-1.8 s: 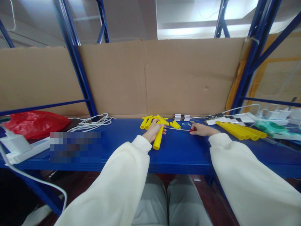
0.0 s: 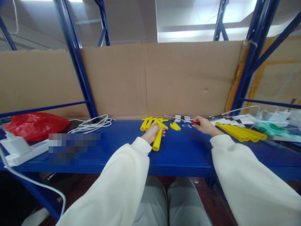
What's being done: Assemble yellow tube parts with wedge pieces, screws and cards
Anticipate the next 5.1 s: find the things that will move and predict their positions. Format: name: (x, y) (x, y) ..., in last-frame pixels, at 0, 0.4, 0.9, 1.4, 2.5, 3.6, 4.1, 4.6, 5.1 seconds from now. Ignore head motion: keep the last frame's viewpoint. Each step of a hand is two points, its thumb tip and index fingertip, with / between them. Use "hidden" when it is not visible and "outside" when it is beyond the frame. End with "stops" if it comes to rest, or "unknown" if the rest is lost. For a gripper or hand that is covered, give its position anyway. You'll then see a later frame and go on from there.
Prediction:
red-handled screwdriver: (187, 122) (186, 125) (186, 125) (185, 125) (185, 127) stops
right hand: (193, 125)/(193, 123) (192, 127)/(193, 125) (191, 127)/(192, 126) (192, 127)/(193, 126) (189, 133)/(193, 130) (189, 128)/(189, 128) (187, 129)/(189, 131) stops

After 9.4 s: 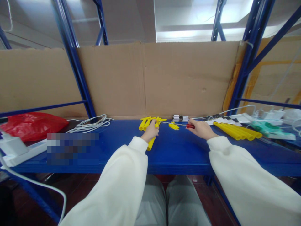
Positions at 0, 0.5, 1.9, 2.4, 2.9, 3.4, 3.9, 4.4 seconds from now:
red-handled screwdriver: (182, 125) (181, 125) (181, 126) (181, 125) (181, 126) (182, 127) (183, 128) (188, 128)
right hand: (187, 127)/(188, 127) (186, 128)/(187, 127) (186, 128)/(188, 126) (186, 127)/(187, 127) (186, 128)/(187, 128) (186, 129)/(188, 130) (185, 132)/(187, 133) (192, 130)/(192, 130)

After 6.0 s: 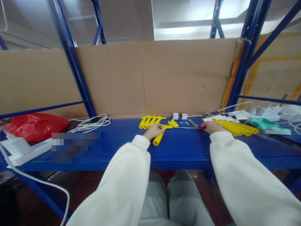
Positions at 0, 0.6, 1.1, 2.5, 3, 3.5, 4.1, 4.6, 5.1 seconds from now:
yellow T-shaped tube handle: (160, 135) (162, 134) (162, 134) (163, 135) (163, 135) (163, 135) (162, 135) (161, 127) (148, 123)
red-handled screwdriver: (193, 128) (191, 126) (201, 126) stops
black and white card: hidden hidden hidden (182, 114) (182, 114) (180, 108) (187, 107) (183, 108) (167, 118)
left hand: (163, 129)/(163, 127) (159, 127)/(162, 124) (159, 126)/(163, 124) (162, 127)/(165, 124) (162, 127)/(166, 124) (159, 126)/(164, 124) (166, 130)/(160, 133) (163, 128)/(163, 128) (148, 118)/(149, 116)

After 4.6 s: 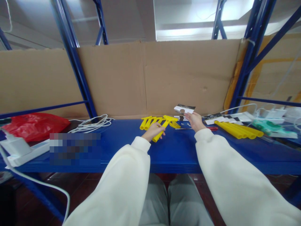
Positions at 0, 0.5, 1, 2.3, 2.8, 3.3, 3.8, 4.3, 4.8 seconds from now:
yellow T-shaped tube handle: (162, 129) (149, 124) (150, 126) (158, 124) (174, 131) (176, 129) (177, 129) (176, 132) (177, 133)
black and white card: (185, 109) (169, 119) (164, 124) (163, 121) (164, 119) (166, 119) (165, 121) (164, 125) (161, 123)
left hand: (165, 129)/(164, 129) (149, 119)/(150, 117) (149, 121)/(149, 116) (156, 117)/(155, 116) (159, 119)/(160, 117) (158, 111)/(163, 118) (166, 125)/(166, 124) (161, 128)/(160, 123) (156, 125)/(156, 121)
right hand: (184, 113)/(188, 112) (175, 117)/(175, 117) (169, 121)/(169, 121) (168, 121)/(168, 121) (169, 119)/(169, 120) (171, 118)/(171, 119) (171, 119)/(171, 120) (169, 123)/(171, 122) (165, 131)/(166, 121)

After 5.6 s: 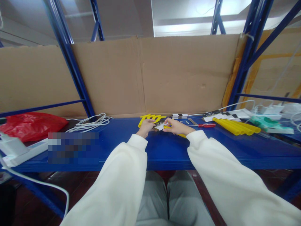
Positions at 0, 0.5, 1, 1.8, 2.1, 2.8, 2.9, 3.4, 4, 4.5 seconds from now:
yellow T-shaped tube handle: (176, 131) (176, 131) (176, 124) (223, 124) (221, 124) (227, 126) stops
black and white card: (160, 124) (160, 123) (162, 117) (211, 116) stops
left hand: (157, 125)/(156, 120) (156, 124)/(156, 120) (149, 121)/(152, 118) (150, 121)/(153, 119) (151, 121)/(154, 119) (150, 121)/(153, 119) (150, 121)/(153, 119) (149, 119)/(152, 118) (154, 126)/(155, 126) (158, 128)/(157, 123)
right hand: (162, 130)/(163, 125) (163, 127)/(160, 125) (168, 122)/(165, 118) (220, 116)/(221, 116) (221, 116)/(219, 116) (219, 118)/(216, 119) (219, 118)/(216, 119) (202, 108)/(201, 107) (190, 119)/(188, 118) (190, 119)/(188, 119)

